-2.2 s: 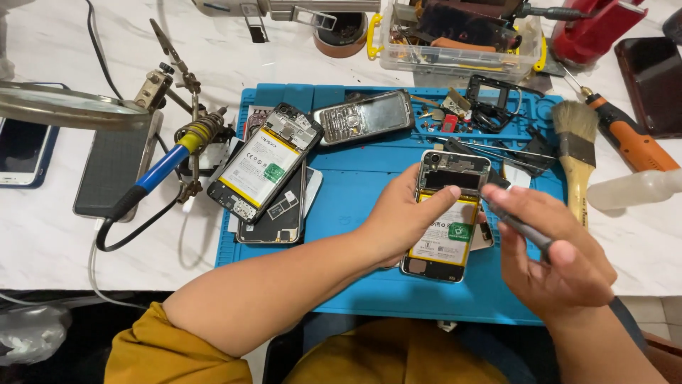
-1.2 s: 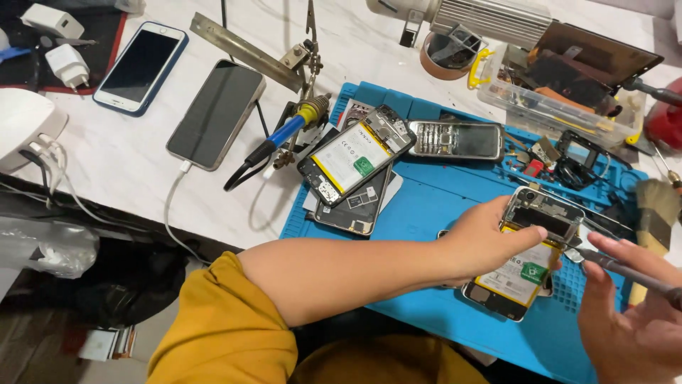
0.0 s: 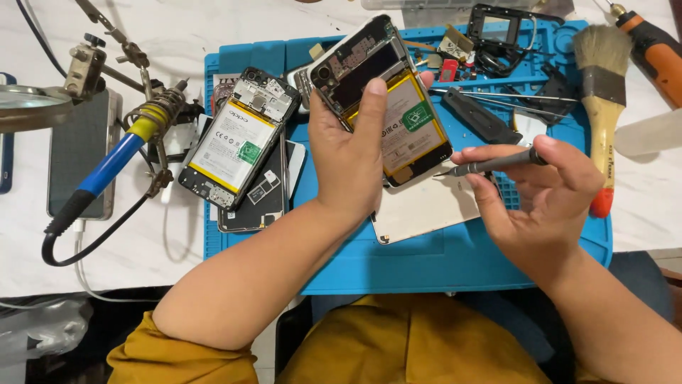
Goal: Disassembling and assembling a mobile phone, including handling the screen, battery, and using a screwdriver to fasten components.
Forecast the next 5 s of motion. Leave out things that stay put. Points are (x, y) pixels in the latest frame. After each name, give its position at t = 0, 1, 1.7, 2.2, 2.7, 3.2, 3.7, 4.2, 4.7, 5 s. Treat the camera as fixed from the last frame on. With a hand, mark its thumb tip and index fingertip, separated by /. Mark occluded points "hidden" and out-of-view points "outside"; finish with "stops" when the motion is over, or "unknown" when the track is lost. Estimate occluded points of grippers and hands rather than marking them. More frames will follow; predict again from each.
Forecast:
opened white smartphone with exposed battery: (384, 101) (379, 97) (388, 106) (408, 119) (444, 164) (453, 180) (453, 184) stops
gray precision screwdriver: (492, 164) (451, 190) (491, 192) (537, 182) (609, 181) (600, 185) (579, 184) stops
left hand: (372, 86)/(358, 80) (375, 85)/(364, 65) (381, 86)/(364, 87) (374, 93)/(344, 92) (439, 137)/(447, 115) (452, 156)/(459, 133) (452, 162)/(460, 136) (456, 160)/(456, 140) (460, 161)/(460, 139) (462, 167)/(461, 140)
right hand: (471, 180)/(533, 150) (442, 195)/(483, 183) (473, 197)/(543, 187) (520, 184)/(609, 176) (575, 171)/outside (570, 182)/outside (556, 184)/(672, 199) (550, 190)/(654, 212) (553, 191)/(659, 210) (556, 190)/(657, 196)

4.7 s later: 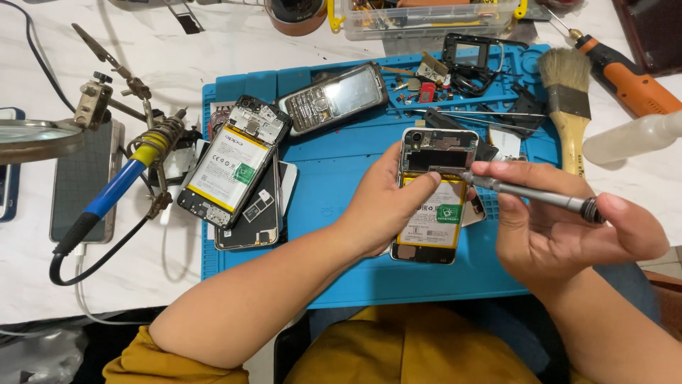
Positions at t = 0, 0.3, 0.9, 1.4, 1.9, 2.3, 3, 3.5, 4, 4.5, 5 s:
opened white smartphone with exposed battery: (433, 196) (433, 196) (432, 195) (431, 195) (432, 195) (432, 195) (442, 185) (435, 157) stops
gray precision screwdriver: (524, 191) (526, 189) (536, 187) (531, 184) (523, 189) (518, 193) (501, 212) (492, 213) (478, 200) stops
left hand: (437, 173)/(437, 154) (439, 179)/(438, 154) (437, 185)/(440, 155) (435, 184)/(441, 155) (431, 175)/(436, 156) (432, 174)/(435, 156) (444, 181)/(444, 146) (432, 182)/(428, 147) stops
right hand: (512, 196)/(590, 207) (514, 195)/(586, 195) (522, 192)/(601, 193) (521, 188)/(599, 189) (512, 196)/(590, 200) (505, 197)/(579, 214) (481, 227)/(538, 238) (489, 247)/(516, 227) (470, 213)/(498, 201) stops

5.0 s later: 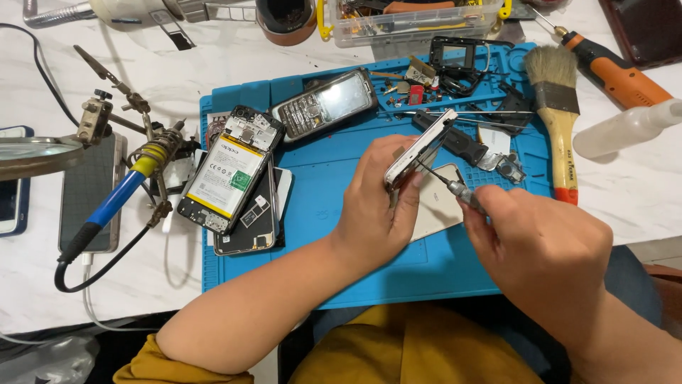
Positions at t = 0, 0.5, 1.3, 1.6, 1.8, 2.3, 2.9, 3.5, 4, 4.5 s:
opened white smartphone with exposed battery: (420, 153) (421, 155) (422, 155) (421, 155) (421, 154) (426, 156) (430, 157) (433, 158) (435, 158) (417, 141)
gray precision screwdriver: (465, 194) (463, 193) (462, 191) (459, 191) (461, 193) (470, 196) (470, 197) (467, 195) (471, 198) (509, 185)
left hand: (417, 177)/(414, 147) (419, 178)/(417, 148) (420, 180)/(419, 150) (420, 179)/(416, 149) (419, 179)/(416, 149) (420, 179)/(421, 149) (424, 178)/(429, 151) (421, 181)/(431, 153) (422, 179)/(435, 152) (416, 168)/(410, 139)
right hand: (463, 202)/(485, 194) (463, 201)/(480, 198) (463, 205)/(474, 185) (461, 205)/(470, 189) (460, 207)/(470, 186) (459, 207)/(477, 191) (461, 208)/(482, 197) (465, 207)/(475, 195) (464, 208)/(481, 195) (499, 195)/(527, 177)

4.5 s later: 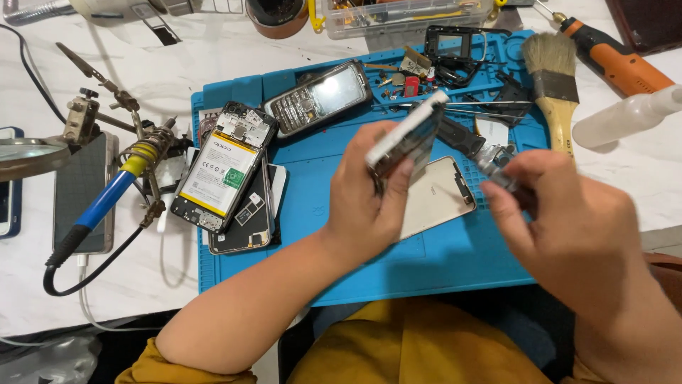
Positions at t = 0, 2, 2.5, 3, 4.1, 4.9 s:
opened white smartphone with exposed battery: (407, 137) (341, 113) (341, 106) (344, 108) (388, 134) (379, 139)
gray precision screwdriver: (503, 179) hidden hidden (575, 129) (527, 163) (509, 137)
rose-gold phone back cover with white inside: (426, 201) hidden (536, 157) (480, 160) (425, 203) (425, 203)
left hand: (407, 164)/(400, 134) (333, 107)/(314, 89) (307, 108)/(297, 80) (281, 111)/(331, 69) (332, 117)/(388, 98) (316, 104)/(405, 95)

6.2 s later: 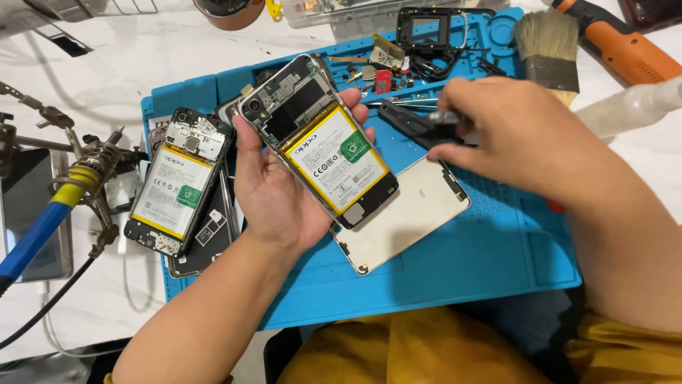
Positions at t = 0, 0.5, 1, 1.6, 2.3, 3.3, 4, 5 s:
opened white smartphone with exposed battery: (318, 141) (313, 141) (310, 141) (313, 143) (325, 152) (338, 164) (343, 163) (357, 175)
gray precision screwdriver: (448, 116) (474, 83) (437, 131) (433, 133) (440, 134) (502, 180) (489, 197) (447, 178)
long black plastic piece: (418, 126) (449, 80) (435, 88) stops
left hand: (237, 120)/(338, 92) (226, 119)/(330, 86) (224, 121)/(324, 87) (229, 119)/(329, 90) (250, 119)/(335, 97) (275, 122)/(354, 110) (282, 124)/(359, 109) (297, 128)/(377, 117)
right hand: (442, 150)/(457, 115) (473, 105)/(484, 83) (468, 145)/(451, 111) (480, 150)/(465, 147) (469, 154)/(448, 125) (546, 177)/(502, 162) (533, 199)/(497, 180) (494, 188)/(453, 155)

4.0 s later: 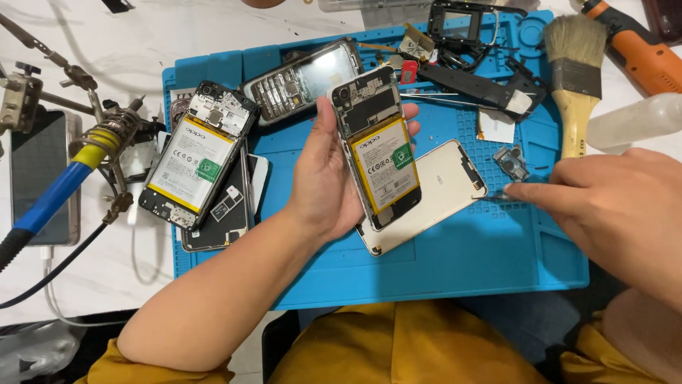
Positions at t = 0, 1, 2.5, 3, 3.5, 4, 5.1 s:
opened white smartphone with exposed battery: (376, 147) (388, 160) (379, 146) (375, 153) (373, 156) (376, 156) (400, 187)
gray precision screwdriver: (505, 196) (475, 170) (580, 223) (559, 176) (559, 242) (547, 268) (602, 259)
left hand: (321, 102)/(396, 95) (335, 108)/(413, 104) (328, 104)/(403, 95) (322, 110)/(395, 98) (321, 114)/(394, 102) (325, 115)/(398, 103) (357, 126)/(437, 143)
right hand: (549, 200)/(515, 180) (522, 183)/(485, 148) (577, 243)/(568, 216) (542, 192)/(557, 140) (524, 236)/(610, 242) (509, 260)/(601, 285) (548, 239)/outside

